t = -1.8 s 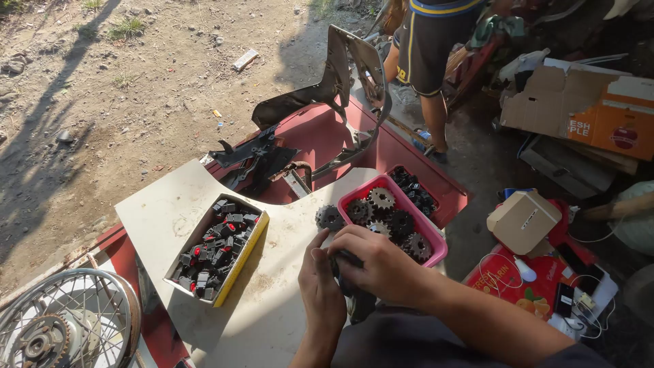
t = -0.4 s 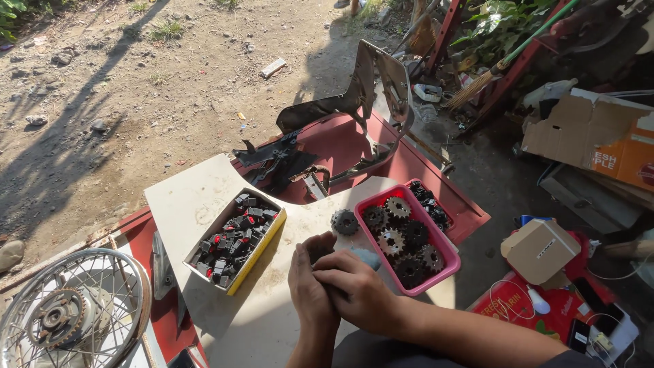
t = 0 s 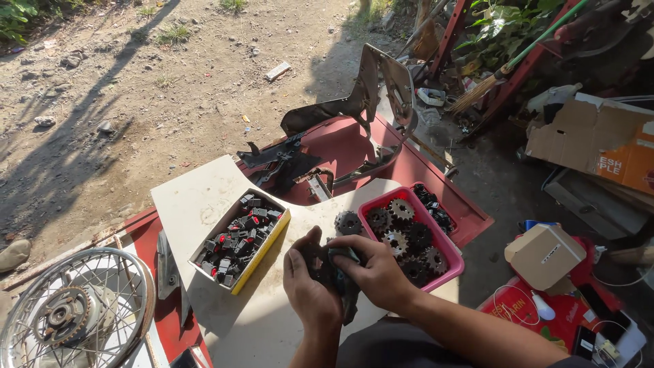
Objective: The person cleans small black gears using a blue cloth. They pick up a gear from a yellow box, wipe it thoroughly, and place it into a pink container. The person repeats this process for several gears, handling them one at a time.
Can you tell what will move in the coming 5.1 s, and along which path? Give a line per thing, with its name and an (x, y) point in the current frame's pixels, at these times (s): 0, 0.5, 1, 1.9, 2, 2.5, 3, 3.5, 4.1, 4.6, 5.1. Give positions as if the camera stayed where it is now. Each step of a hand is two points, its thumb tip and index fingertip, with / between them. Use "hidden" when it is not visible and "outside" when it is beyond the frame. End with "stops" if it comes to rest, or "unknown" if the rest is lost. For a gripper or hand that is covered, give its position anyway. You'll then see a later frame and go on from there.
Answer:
small black gear: (322, 265) (325, 266) (321, 268) (311, 275) (310, 274) (312, 282) (315, 302) (319, 311) (312, 308) (327, 298) (322, 295)
blue cloth: (344, 274) (332, 259) (362, 250) (316, 255) (340, 247) (355, 272) (339, 313) (311, 295) (351, 290) (356, 275) (315, 275)
left hand: (290, 253)/(314, 234) (299, 257)/(328, 238) (296, 253)/(322, 230) (279, 273)/(306, 252) (279, 271)/(306, 249) (284, 269)/(316, 248) (286, 287)/(321, 268) (293, 291)/(319, 283) (296, 288)/(315, 287) (305, 282)/(322, 275) (306, 280)/(321, 272)
right hand: (338, 261)/(328, 248) (331, 256)/(319, 246) (324, 285)/(314, 277) (321, 260)/(316, 255) (319, 270)/(312, 263) (314, 293)/(303, 284) (317, 297)/(304, 290) (321, 315)/(303, 309) (318, 304)/(304, 295) (328, 308)/(320, 295) (321, 287)/(309, 276)

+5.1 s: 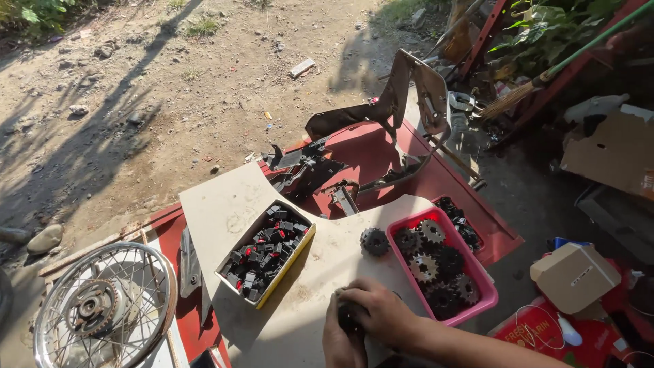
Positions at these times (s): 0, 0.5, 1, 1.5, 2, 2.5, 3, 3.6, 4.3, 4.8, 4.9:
small black gear: (348, 315) (348, 298) (340, 296) (335, 296) (323, 298) (346, 301) (360, 301) (337, 313) (333, 315) (327, 328) (327, 330)
blue cloth: (344, 297) (347, 277) (350, 293) (362, 280) (329, 282) (359, 313) (358, 280) (352, 317) (336, 299) (338, 329) (333, 338)
left hand: (332, 298)/(348, 290) (339, 281)/(352, 273) (324, 282)/(341, 272) (322, 283)/(343, 267) (303, 294)/(326, 272) (327, 293)/(348, 274) (354, 297)/(357, 275) (319, 304)/(340, 287) (313, 311)/(337, 291) (311, 310)/(327, 290) (312, 308)/(331, 285)
right hand: (351, 311)/(338, 298) (346, 302)/(342, 289) (342, 287)/(334, 277) (332, 310)/(324, 302) (340, 293)/(325, 285) (356, 303)/(342, 292) (371, 289)/(357, 278) (339, 294)/(330, 289) (334, 297)/(324, 292) (338, 325)/(322, 314) (329, 346)/(311, 335)

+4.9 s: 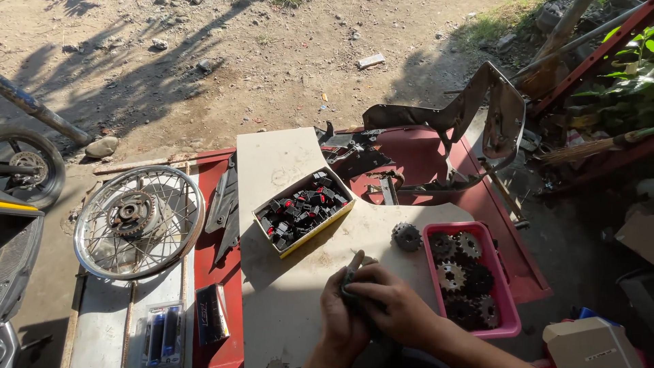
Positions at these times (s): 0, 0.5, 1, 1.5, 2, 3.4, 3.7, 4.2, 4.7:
small black gear: (353, 294) (359, 296) (357, 284) (359, 292) (362, 290) (362, 295) (362, 291) (361, 283) (365, 280)
blue cloth: (365, 300) (370, 289) (389, 278) (369, 281) (370, 289) (375, 312) (374, 306) (374, 296) (372, 291)
left hand: (345, 271)/(367, 256) (346, 273)/(367, 258) (341, 270)/(356, 267) (348, 273)/(363, 269) (354, 273)/(368, 265) (356, 270)/(374, 269) (356, 272)/(371, 269) (353, 265)/(367, 255) (356, 250)/(368, 254)
right hand: (358, 305)/(345, 290) (372, 292)/(357, 281) (365, 317)/(348, 303) (369, 310)/(352, 286) (373, 290)/(358, 281) (366, 297)/(357, 289) (364, 305)/(351, 291) (369, 274)/(359, 263) (363, 288)/(350, 273)

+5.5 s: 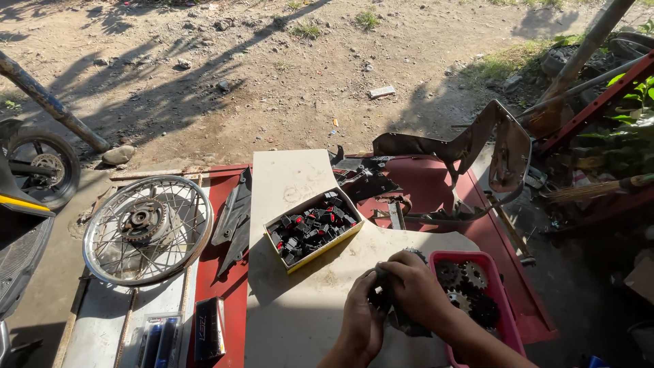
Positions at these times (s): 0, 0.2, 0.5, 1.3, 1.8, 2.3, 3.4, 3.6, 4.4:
small black gear: (380, 295) (375, 305) (376, 298) (367, 289) (361, 278) (368, 279) (371, 278) (371, 275) (375, 283)
blue cloth: (402, 310) (399, 310) (395, 310) (384, 312) (383, 316) (384, 293) (391, 320) (390, 303) (385, 320)
left hand: (369, 275)/(383, 268) (368, 276)/(381, 270) (363, 272)/(386, 272) (342, 269)/(383, 266) (330, 267)/(359, 258) (338, 268)/(368, 261) (366, 277)/(372, 260) (370, 277)/(372, 261) (375, 281)/(384, 266)
right hand: (388, 277)/(381, 267) (375, 305)/(365, 295) (377, 299)/(365, 287) (374, 289)/(364, 275) (386, 300)/(371, 283) (386, 290)/(376, 277) (380, 295)/(381, 272) (382, 292)/(379, 276) (379, 285)/(378, 266)

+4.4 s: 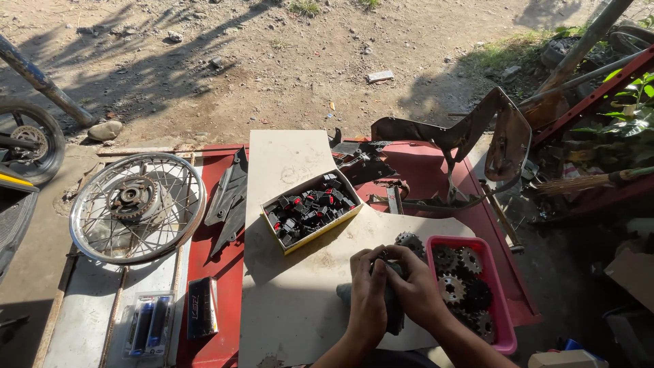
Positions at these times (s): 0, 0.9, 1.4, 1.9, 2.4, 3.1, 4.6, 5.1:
small black gear: (378, 266) (403, 286) (390, 277) (399, 274) (399, 279) (388, 277) (353, 267) (364, 266)
blue cloth: (386, 302) (412, 306) (404, 288) (411, 286) (411, 284) (399, 285) (399, 285) (373, 267)
left hand: (380, 263)/(388, 249) (397, 282)/(407, 277) (385, 277)/(393, 275) (376, 259)/(383, 267) (389, 258)/(390, 281) (383, 263)/(395, 286) (335, 251)/(356, 251) (348, 253)/(373, 250)
right hand: (382, 268)/(380, 249) (413, 281)/(409, 268) (392, 302)/(383, 255) (396, 295)/(390, 251) (400, 302)/(398, 259) (391, 299)/(386, 255) (403, 288)/(399, 263) (389, 278)/(381, 256)

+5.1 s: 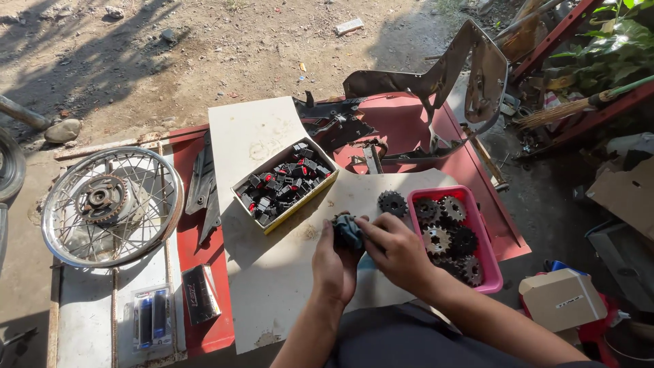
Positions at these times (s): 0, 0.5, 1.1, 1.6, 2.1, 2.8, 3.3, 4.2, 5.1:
small black gear: (342, 233) (346, 227) (347, 217) (344, 231) (345, 241) (344, 225) (354, 226) (351, 244) hidden
blue cloth: (349, 233) (379, 228) (342, 245) (344, 261) (369, 236) (384, 231) (396, 201) (377, 251) (367, 252)
left hand: (323, 223)/(349, 214) (296, 222)/(343, 204) (298, 226)/(344, 198) (303, 231)/(337, 208) (316, 227)/(350, 217) (313, 213)/(346, 206) (366, 227)/(362, 218) (355, 248)/(355, 236) (357, 258)/(358, 249)
right hand: (367, 241)/(356, 221) (391, 228)/(386, 217) (344, 252)/(328, 234) (357, 280)/(338, 268) (390, 215)/(370, 212) (398, 241)/(384, 231) (404, 209)/(397, 188) (380, 227)/(365, 217) (371, 244)/(360, 228)

